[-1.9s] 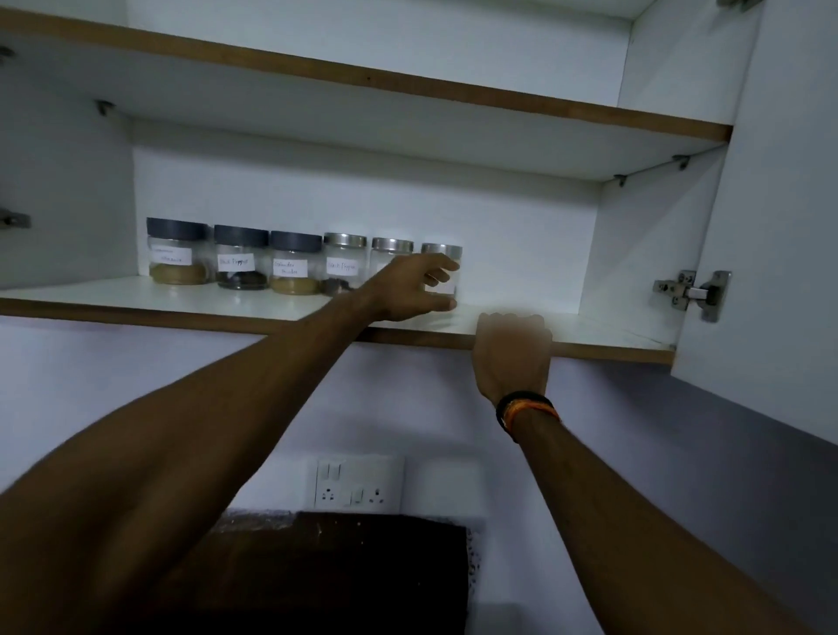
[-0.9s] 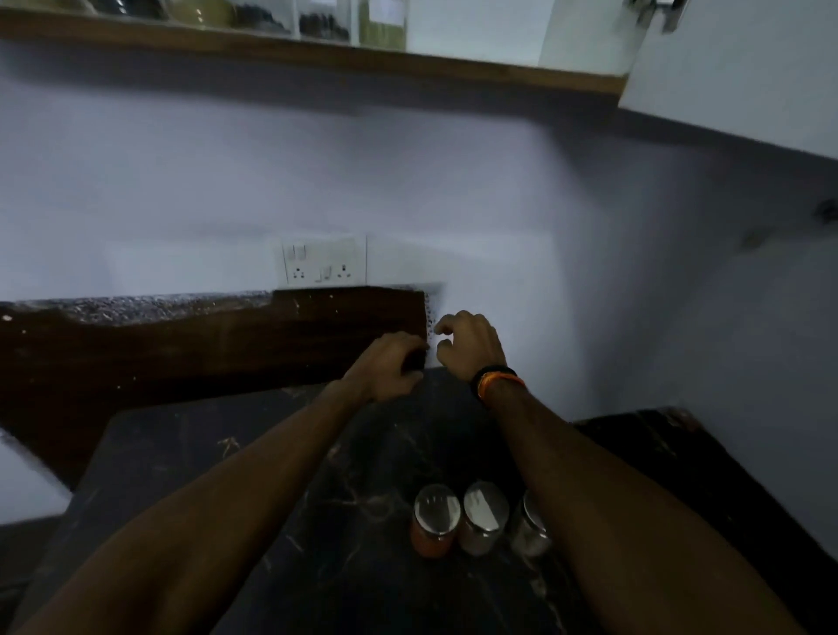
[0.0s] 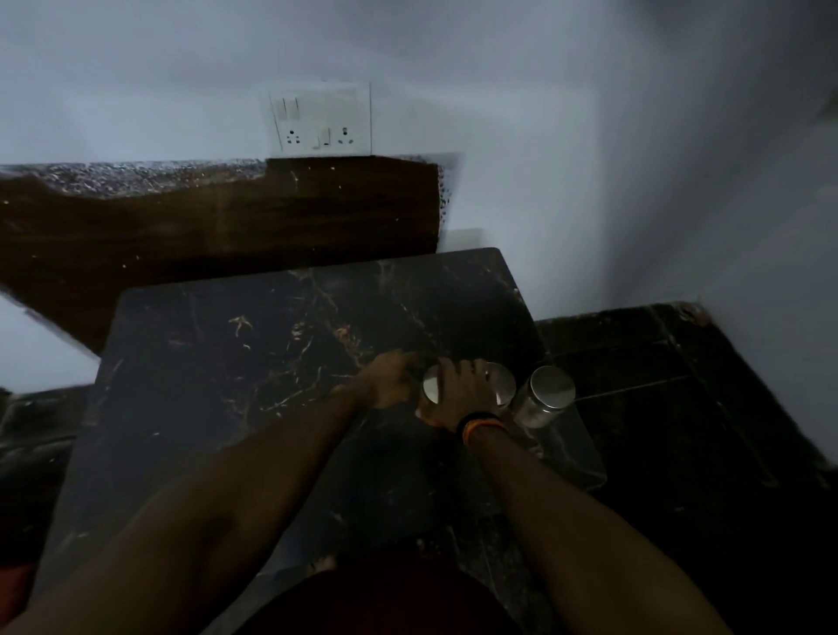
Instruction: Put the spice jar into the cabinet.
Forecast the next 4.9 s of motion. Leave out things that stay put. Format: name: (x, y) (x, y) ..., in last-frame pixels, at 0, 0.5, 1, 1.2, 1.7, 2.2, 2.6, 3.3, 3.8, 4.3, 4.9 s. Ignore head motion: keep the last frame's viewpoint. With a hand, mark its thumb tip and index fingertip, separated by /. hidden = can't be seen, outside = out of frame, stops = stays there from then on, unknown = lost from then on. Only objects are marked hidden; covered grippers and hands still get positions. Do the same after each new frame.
steel-lidded jar of red chilli powder: (433, 394) (418, 390) (376, 327) (376, 310) (392, 273) (409, 247) (422, 169) outside outside outside outside
left hand: (421, 387)/(426, 369) (385, 365)/(389, 359) (353, 324)/(376, 338) (348, 311)/(368, 313) (398, 313)/(382, 280) (406, 287)/(391, 246) (426, 222)/(395, 160) outside outside outside outside
right hand: (417, 411)/(443, 367) (404, 389)/(424, 360) (393, 335)/(386, 282) (390, 305)/(396, 256) (395, 257)/(428, 227) (430, 223)/(426, 208) (443, 123)/(434, 121) outside outside outside outside

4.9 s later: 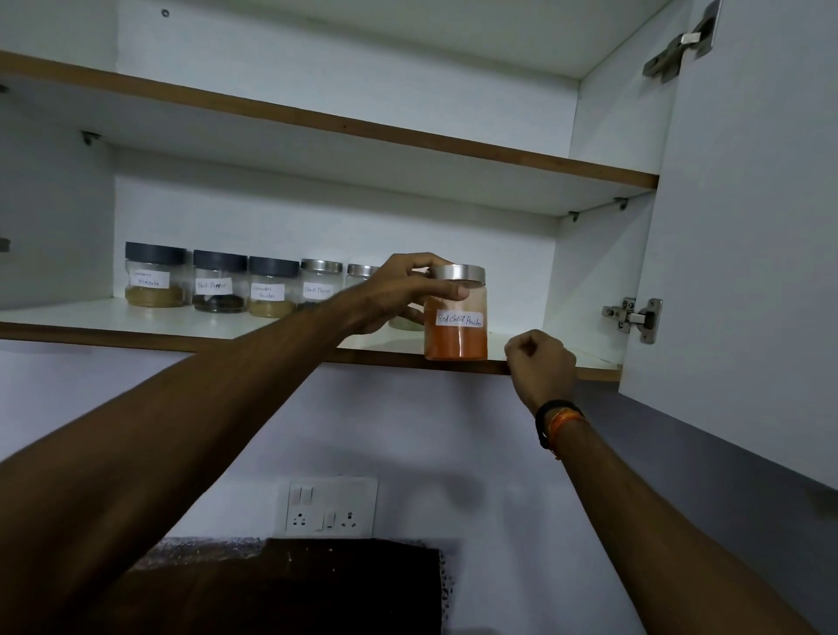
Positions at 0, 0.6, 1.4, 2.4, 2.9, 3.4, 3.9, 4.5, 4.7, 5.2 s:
left hand: (456, 294)/(455, 276) (458, 294)/(459, 276) (463, 292)/(456, 282) (460, 294)/(456, 271) (472, 326)/(469, 296) (496, 371)/(496, 338) (477, 569)/(479, 520) outside outside outside
right hand: (517, 343)/(511, 346) (503, 332)/(498, 347) (504, 333)/(500, 347) (500, 334)/(498, 350) (497, 337)/(499, 354) (499, 387)/(499, 361) (517, 567)/(516, 525) outside outside outside

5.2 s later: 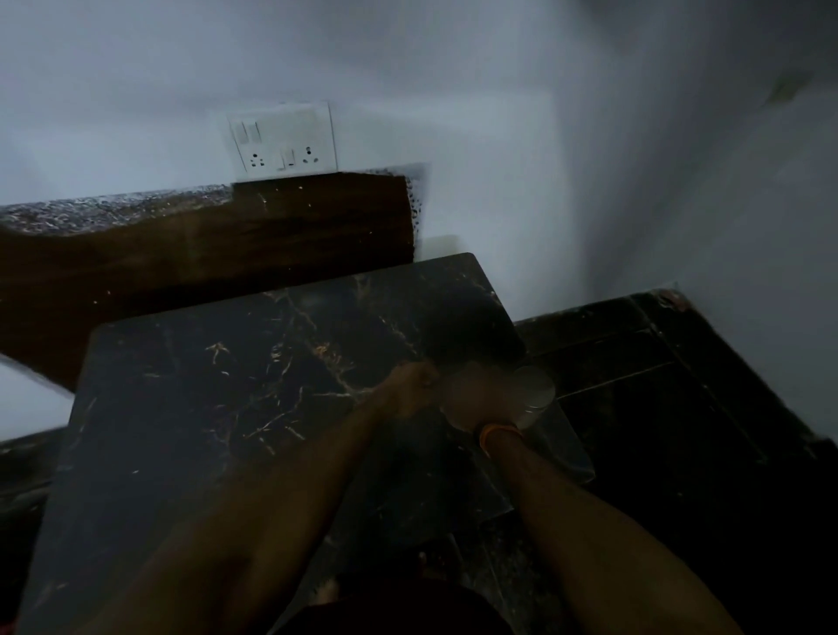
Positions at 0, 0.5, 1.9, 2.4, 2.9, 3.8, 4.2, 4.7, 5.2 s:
steel-lidded jar of cinnamon: (465, 399) (419, 392) (400, 237) (427, 54) outside outside outside outside outside
left hand: (433, 394)/(437, 375) (382, 388)/(394, 391) (388, 267)/(382, 238) (408, 100)/(402, 63) outside outside outside outside outside
right hand: (439, 403)/(471, 367) (423, 396)/(422, 349) (413, 202)/(410, 190) outside outside outside outside outside outside

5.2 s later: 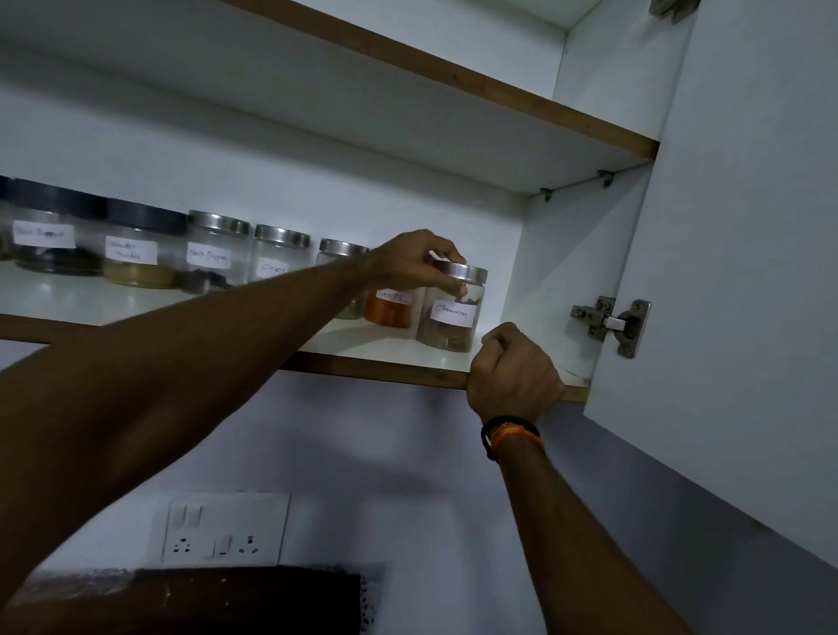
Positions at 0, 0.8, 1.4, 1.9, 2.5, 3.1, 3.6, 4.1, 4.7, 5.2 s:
left hand: (461, 285)/(462, 266) (453, 287)/(450, 272) (452, 285)/(450, 275) (451, 286)/(455, 247) (477, 371)/(482, 315) outside/(431, 595) outside outside outside outside
right hand: (503, 339)/(489, 347) (501, 339)/(489, 348) (501, 339)/(490, 347) (501, 339)/(487, 352) (482, 388)/(477, 374) outside/(511, 594) outside outside outside outside

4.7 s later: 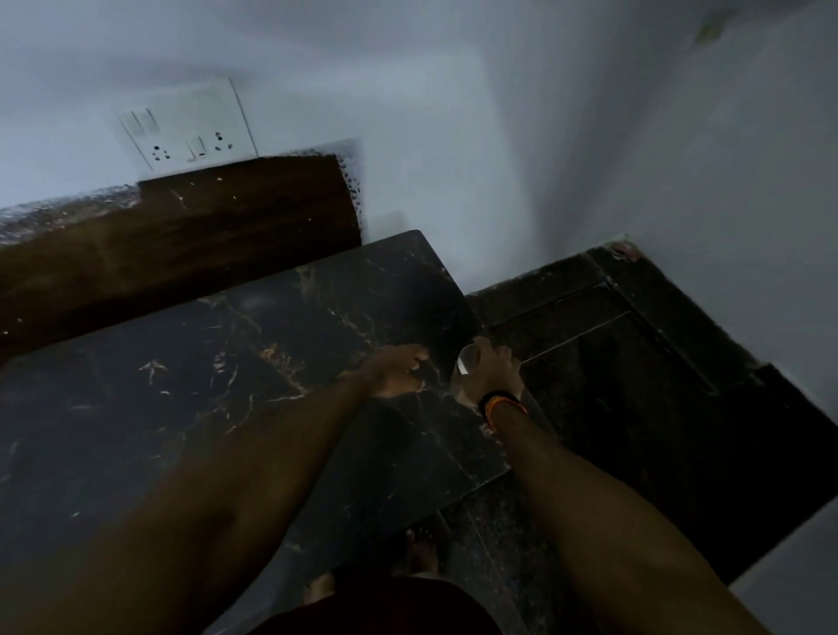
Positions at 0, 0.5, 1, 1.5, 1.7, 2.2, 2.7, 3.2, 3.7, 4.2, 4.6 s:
steel-lidded jar of cinnamon: (469, 372) (405, 338) (363, 256) (362, 195) (359, 167) outside outside outside outside outside outside
left hand: (422, 386)/(424, 355) (371, 324)/(396, 338) (356, 271)/(363, 262) (362, 231)/(348, 203) (365, 213)/(347, 167) (355, 32)/outside outside outside outside outside outside
right hand: (453, 378)/(478, 341) (419, 332)/(407, 297) (382, 242)/(392, 217) (383, 166)/(382, 160) (388, 139)/(378, 134) outside outside outside outside outside outside

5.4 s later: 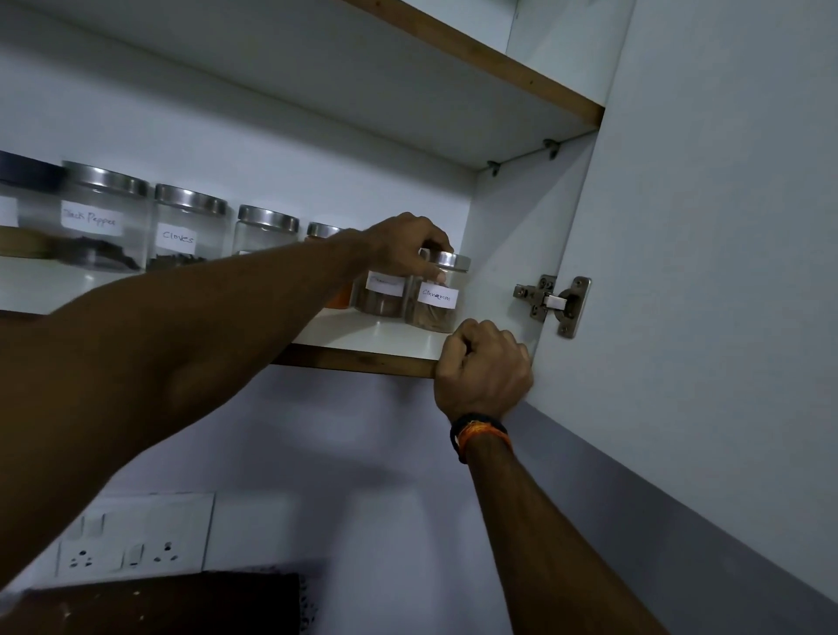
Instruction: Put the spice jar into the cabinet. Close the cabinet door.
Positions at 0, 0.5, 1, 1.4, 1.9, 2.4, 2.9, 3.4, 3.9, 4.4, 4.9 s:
left hand: (446, 275)/(442, 259) (439, 274)/(438, 257) (437, 272)/(436, 258) (437, 278)/(438, 258) (419, 296)/(421, 249) (348, 333)/(351, 269) (136, 337)/(165, 266) unknown
right hand: (463, 337)/(453, 352) (463, 333)/(448, 348) (465, 334)/(449, 349) (463, 334)/(449, 350) (462, 332)/(452, 348) (417, 349)/(414, 363) (277, 349)/(287, 315) outside unknown

